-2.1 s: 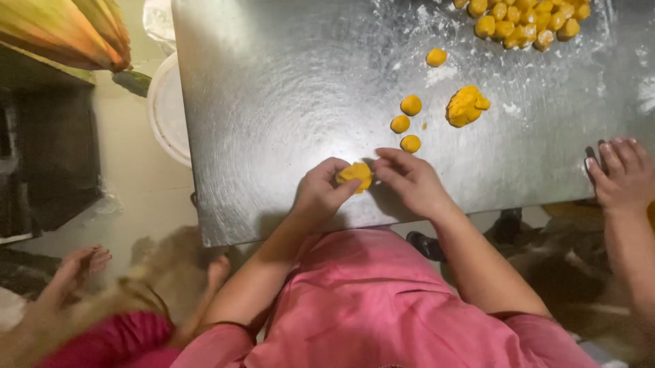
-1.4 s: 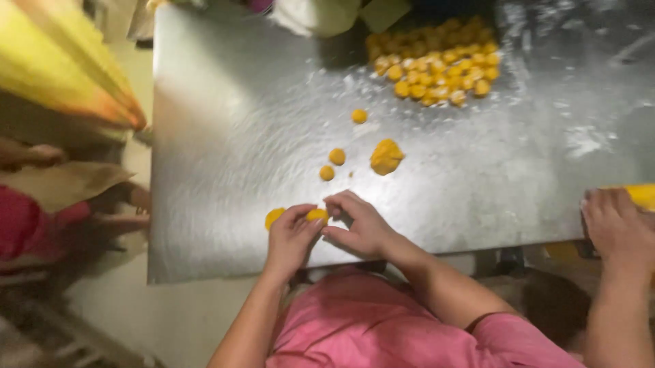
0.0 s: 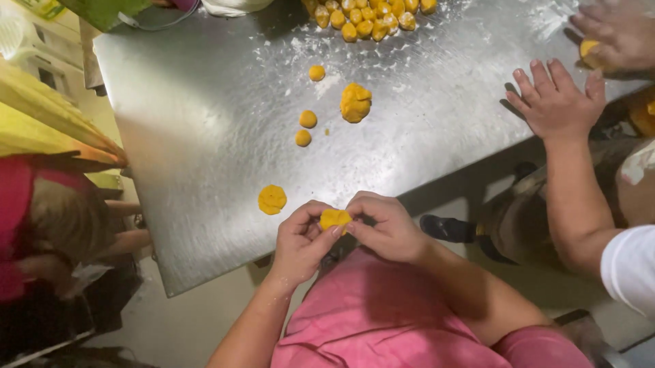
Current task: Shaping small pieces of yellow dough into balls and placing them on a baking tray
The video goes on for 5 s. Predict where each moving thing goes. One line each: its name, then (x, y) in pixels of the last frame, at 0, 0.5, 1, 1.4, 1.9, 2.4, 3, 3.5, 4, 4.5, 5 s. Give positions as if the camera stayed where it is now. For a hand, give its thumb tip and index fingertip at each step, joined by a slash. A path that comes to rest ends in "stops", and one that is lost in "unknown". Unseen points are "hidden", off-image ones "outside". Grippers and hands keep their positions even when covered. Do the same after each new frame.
yellow dough piece: (272, 199) (272, 199) (272, 199) (272, 199) (272, 199) (272, 199) (272, 199) (263, 200) (230, 115) stops
yellow dough piece: (335, 219) (364, 224) (329, 211) (275, 217) (285, 193) (301, 190) (190, 228) (174, 206) (214, 124) (202, 130) (202, 130)
yellow dough piece: (303, 137) (303, 137) (303, 137) (303, 137) (303, 137) (303, 137) (303, 137) (303, 137) (303, 137) (303, 137) (316, 154)
left hand: (340, 228)/(335, 214) (365, 231)/(356, 219) (337, 220)/(330, 204) (287, 228)/(287, 212) (302, 203)/(296, 185) (313, 194)/(300, 190) (203, 227)/(188, 223) (188, 208)/(178, 197) (220, 125)/(212, 111) (291, 146)/(289, 125) (325, 160)/(316, 150)
right hand: (346, 224)/(346, 223) (376, 225)/(372, 223) (345, 206)/(337, 206) (290, 222)/(295, 221) (298, 193)/(297, 194) (319, 197)/(323, 191) (282, 191)/(287, 175) (268, 202)/(270, 189) (240, 114)/(239, 96) (351, 120)/(353, 112) (331, 167)/(324, 139)

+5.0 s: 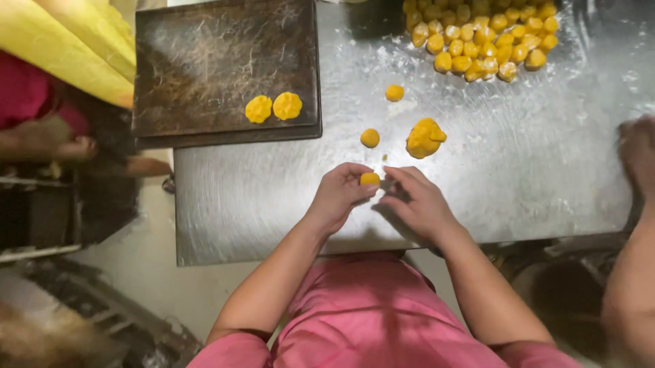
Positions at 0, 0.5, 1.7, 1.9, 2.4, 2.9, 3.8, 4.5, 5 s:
yellow dough piece: (369, 180) (368, 198) (354, 206) (358, 208) (348, 207) (290, 190) (228, 111) stops
yellow dough piece: (369, 138) (369, 138) (369, 138) (369, 138) (369, 138) (369, 138) (344, 170) (357, 204) (318, 201)
left hand: (377, 189)/(370, 173) (370, 206)/(370, 186) (361, 218)/(358, 200) (363, 217)/(358, 200) (356, 218)/(346, 200) (294, 202)/(289, 186) (340, 173)/(342, 155) (363, 217)/(359, 192) (318, 215)/(321, 193)
right hand: (381, 200)/(384, 169) (376, 205)/(376, 197) (364, 216)/(364, 210) (375, 215)/(367, 205) (362, 221)/(361, 214) (300, 198)/(302, 196) (333, 175)/(333, 152) (364, 212)/(363, 204) (323, 212)/(325, 206)

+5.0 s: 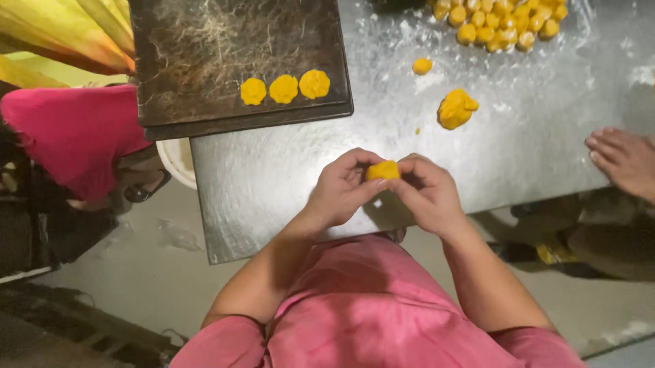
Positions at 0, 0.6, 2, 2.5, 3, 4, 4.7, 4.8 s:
yellow dough piece: (383, 171) (392, 167) (291, 157) (221, 97) stops
yellow dough piece: (422, 66) (422, 66) (422, 66) (422, 66) (417, 65) (443, 158) (383, 196) (388, 195)
left hand: (385, 185)/(383, 163) (398, 182)/(389, 161) (293, 169)/(279, 152) (221, 99)/(203, 82) (418, 62)/(400, 64) (442, 169)/(433, 150) (386, 207)/(381, 184) (393, 206)/(389, 185)
right hand: (390, 181)/(390, 175) (408, 184)/(403, 172) (305, 162)/(304, 158) (367, 177)/(365, 159) (469, 162)/(461, 145) (445, 169)/(445, 161) (398, 210)/(394, 201) (399, 205)/(400, 199)

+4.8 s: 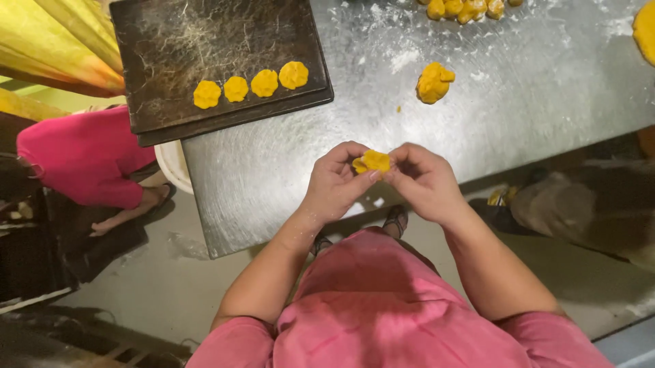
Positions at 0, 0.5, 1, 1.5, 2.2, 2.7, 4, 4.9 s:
yellow dough piece: (372, 163) (405, 133) (370, 137) (266, 136) (173, 105) stops
yellow dough piece: hidden hidden hidden hidden hidden hidden (479, 154) (499, 155)
left hand: (378, 174)/(372, 155) (409, 145)/(398, 123) (378, 147)/(361, 132) (278, 147)/(263, 135) (122, 31)/(103, 13) (435, 30)/(426, 6) (498, 153)/(485, 87) (420, 198)/(393, 93)
right hand: (385, 173)/(385, 167) (412, 141)/(413, 137) (379, 133)/(376, 134) (282, 136)/(272, 117) (442, 149)/(442, 138) (489, 154)/(485, 139) (467, 169)/(473, 106) (404, 277)/(409, 230)

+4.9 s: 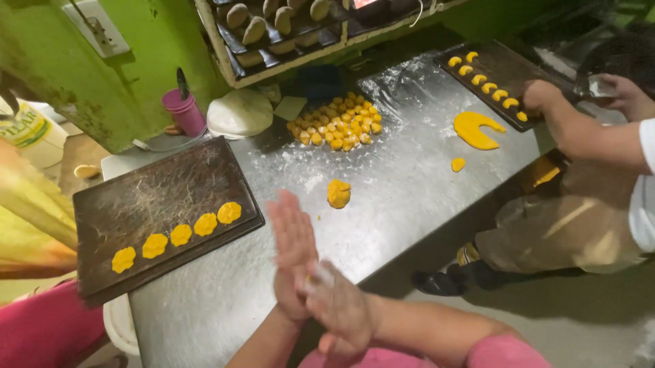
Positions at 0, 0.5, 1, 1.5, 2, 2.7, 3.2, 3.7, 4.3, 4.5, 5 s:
yellow dough piece: (364, 227) (371, 225) (312, 238) (299, 241) (293, 243) (312, 234) (288, 250) (261, 268) (274, 256) (289, 249) (267, 243)
left hand: (296, 270)/(273, 206) (371, 231)/(353, 189) (316, 244)/(295, 230) (306, 250)/(299, 238) (300, 250)/(295, 236) (317, 243)/(312, 237) (295, 260)/(290, 248) (272, 278)/(269, 266) (283, 263)/(279, 255) (297, 257)/(290, 250) (277, 247)/(258, 242)
right hand: (325, 351)/(310, 303) (384, 254)/(364, 192) (342, 213)/(332, 200) (309, 246)/(304, 236) (303, 249)/(298, 238) (321, 231)/(320, 233) (300, 250)/(300, 249) (273, 269)/(271, 270) (293, 261)/(286, 252) (301, 256)/(301, 252) (301, 241)/(289, 236)

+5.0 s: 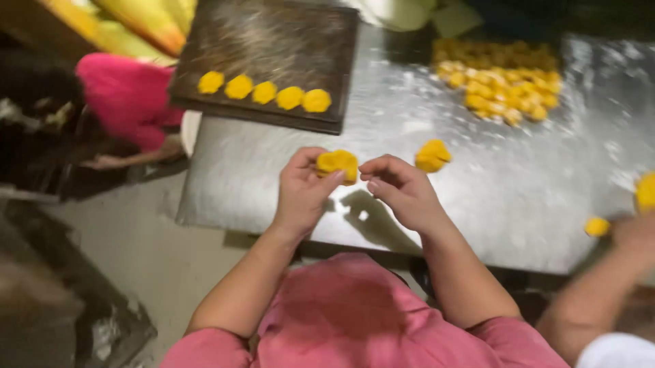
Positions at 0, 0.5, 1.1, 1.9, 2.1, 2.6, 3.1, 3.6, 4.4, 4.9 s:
yellow dough piece: (337, 165) (282, 137) (196, 86) (185, 82) stops
yellow dough piece: hidden hidden hidden (443, 71) (451, 95) (479, 175) (426, 218) (365, 269) (387, 249) (387, 252)
left hand: (344, 174)/(330, 156) (290, 152)/(280, 135) (195, 84)/(193, 71) (438, 91)/(445, 65) (443, 85)/(445, 65) (482, 177)/(483, 169) (417, 222)/(419, 176) (361, 271)/(378, 229) (390, 258)/(382, 210) (379, 244)/(372, 204)
right hand: (369, 184)/(362, 171) (303, 160)/(302, 133) (344, 199)/(352, 183) (452, 218)/(454, 202) (486, 238)/(482, 225) (489, 202)/(508, 174) (419, 216)/(413, 205) (350, 268)/(358, 262) (382, 248)/(385, 248) (396, 246)/(390, 241)

